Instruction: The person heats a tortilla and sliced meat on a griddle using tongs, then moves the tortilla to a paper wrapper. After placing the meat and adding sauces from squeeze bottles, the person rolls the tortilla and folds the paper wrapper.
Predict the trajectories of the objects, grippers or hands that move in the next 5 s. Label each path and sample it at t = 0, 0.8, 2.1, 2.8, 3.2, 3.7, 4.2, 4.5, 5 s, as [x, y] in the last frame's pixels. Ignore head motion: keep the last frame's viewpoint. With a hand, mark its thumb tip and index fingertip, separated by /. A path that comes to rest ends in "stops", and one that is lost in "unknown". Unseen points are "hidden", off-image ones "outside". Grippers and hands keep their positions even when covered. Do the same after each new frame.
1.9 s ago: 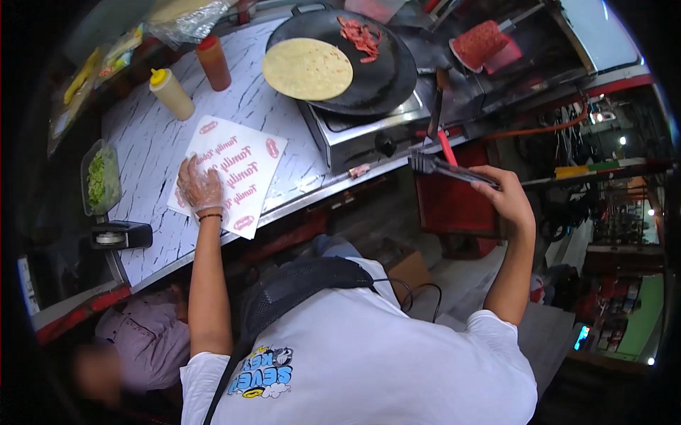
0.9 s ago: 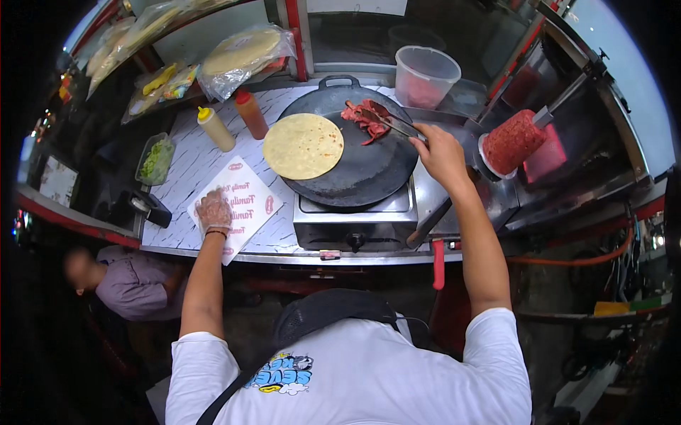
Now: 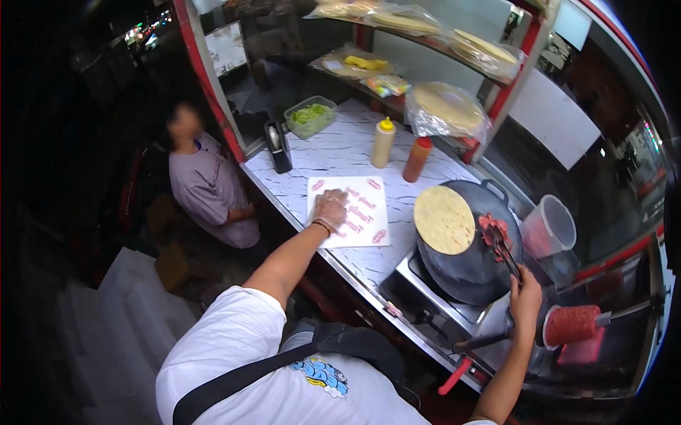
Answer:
metal tongs: [505, 255] [519, 267] [515, 289] [488, 291] [449, 277] [503, 252] [493, 263] [503, 266] [493, 280]
round tortilla: [444, 220] [444, 220] [444, 220] [444, 220] [444, 220] [477, 233] [458, 239] [458, 239] [452, 228]
left hand: [342, 208]/[344, 197] [359, 220]/[362, 204] [357, 213]/[359, 199] [339, 208]/[342, 196] [344, 214]/[350, 198] [350, 223]/[358, 205] [346, 218]/[354, 202] [343, 214]/[349, 197] [339, 212]/[346, 195]
right hand: [518, 277]/[523, 266] [518, 286]/[525, 280] [512, 301]/[524, 299] [493, 323]/[504, 309] [457, 310]/[465, 292] [492, 276]/[504, 273] [482, 282]/[494, 278] [500, 285]/[509, 281] [488, 306]/[497, 297]

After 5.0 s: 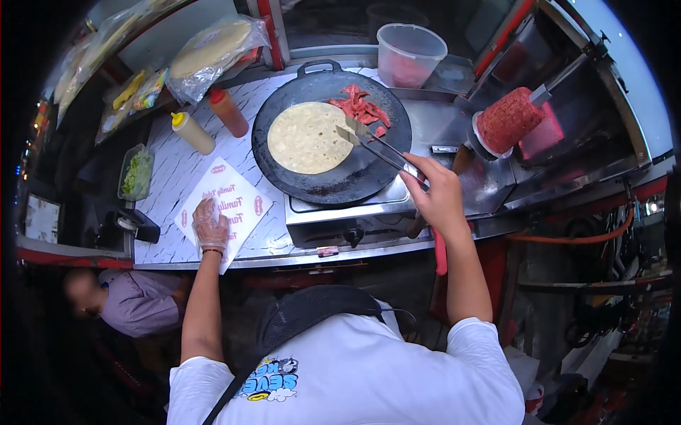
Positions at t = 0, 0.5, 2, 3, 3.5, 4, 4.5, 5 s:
metal tongs: [383, 151] [356, 158] [388, 151] [490, 161] [507, 182] [514, 185] [502, 175] [377, 161]
round tortilla: [310, 137] [296, 141] stops
pile of sliced red meat: [362, 108] [362, 108] [354, 120] stops
right hand: [401, 178]/[403, 161] [381, 174]/[385, 158] [402, 177]/[412, 162] [490, 185]/[496, 177] [503, 203]/[510, 196] [507, 204]/[515, 198] [500, 195]/[510, 190] [395, 188]/[409, 177]

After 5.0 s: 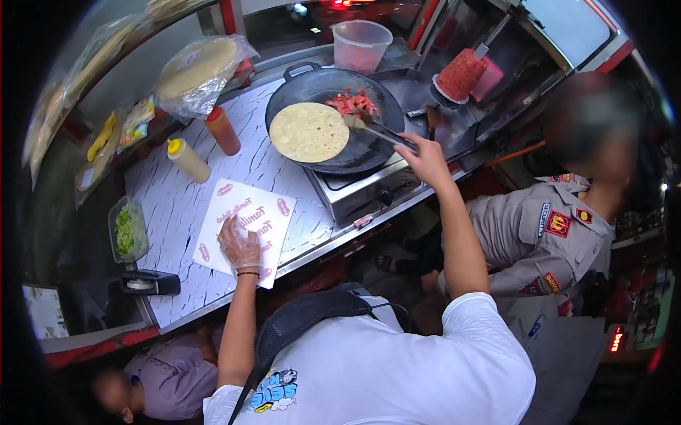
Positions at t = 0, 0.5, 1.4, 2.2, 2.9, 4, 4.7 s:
metal tongs: [381, 132] [392, 110] [380, 118] [362, 116] [393, 108] [370, 94] [385, 97]
right hand: [404, 146]/[408, 137] [407, 122]/[410, 113] [398, 132]/[399, 123] [382, 128]/[385, 118] [409, 126]/[411, 115] [377, 105]/[381, 94] [397, 112]/[401, 104]

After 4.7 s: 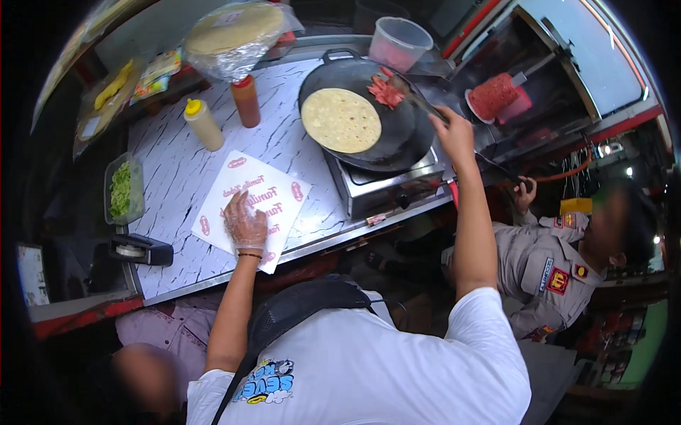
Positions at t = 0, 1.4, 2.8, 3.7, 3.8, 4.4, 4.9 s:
metal tongs: [419, 101] [394, 93] hidden [431, 148] [404, 137] [409, 106] [423, 111]
right hand: [429, 118]/[433, 111] [408, 106]/[412, 96] [412, 249]/[417, 247] [446, 175]/[448, 164] [421, 164]/[425, 152] [425, 121]/[427, 111] [436, 130]/[437, 120]

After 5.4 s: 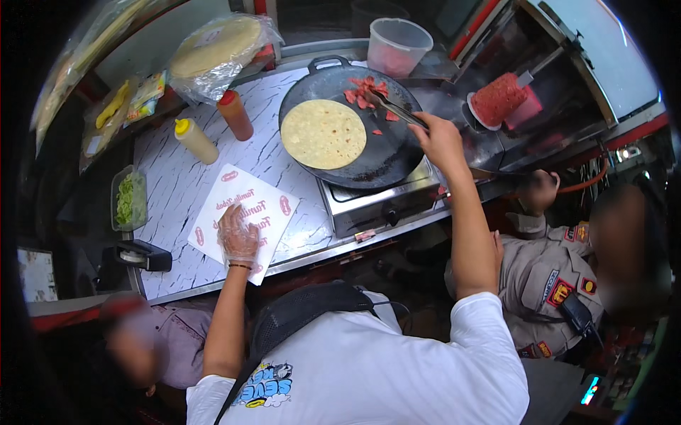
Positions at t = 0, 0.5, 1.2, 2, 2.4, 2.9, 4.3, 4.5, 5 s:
metal tongs: [396, 109] [380, 105] [413, 130] [409, 167] [397, 163] [383, 159] [409, 118] [409, 102] [381, 86]
right hand: [418, 125]/[422, 115] [401, 122]/[405, 111] [430, 144]/[432, 135] [427, 190]/[428, 166] [363, 156]/[361, 139] [400, 182]/[408, 166] [420, 134]/[425, 122] [418, 122]/[423, 110] [395, 101]/[395, 92]

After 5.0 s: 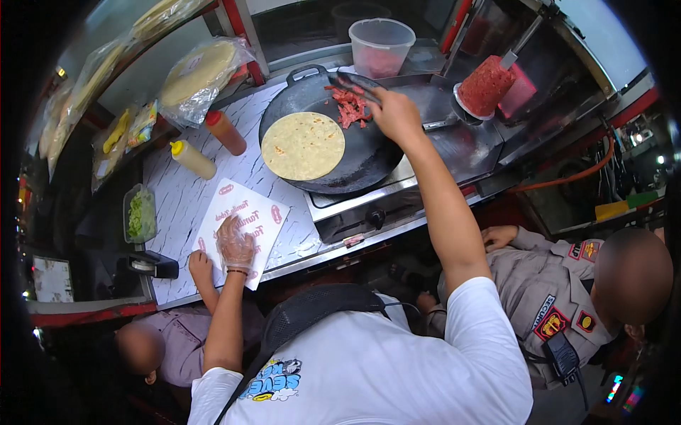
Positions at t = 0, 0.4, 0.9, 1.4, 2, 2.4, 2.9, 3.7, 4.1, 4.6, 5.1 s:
metal tongs: [356, 89] [396, 138] [381, 113] [381, 112] [490, 141] [471, 122] [487, 141] [496, 138] [495, 139] [388, 119] [384, 115]
right hand: [371, 103]/[373, 93] [412, 150]/[414, 135] [394, 128]/[397, 115] [397, 131]/[400, 117] [489, 160]/[497, 152] [476, 142]/[481, 134] [490, 161]/[495, 154] [495, 157]/[502, 151] [494, 161]/[503, 154] [398, 138]/[405, 128] [400, 127]/[404, 116]

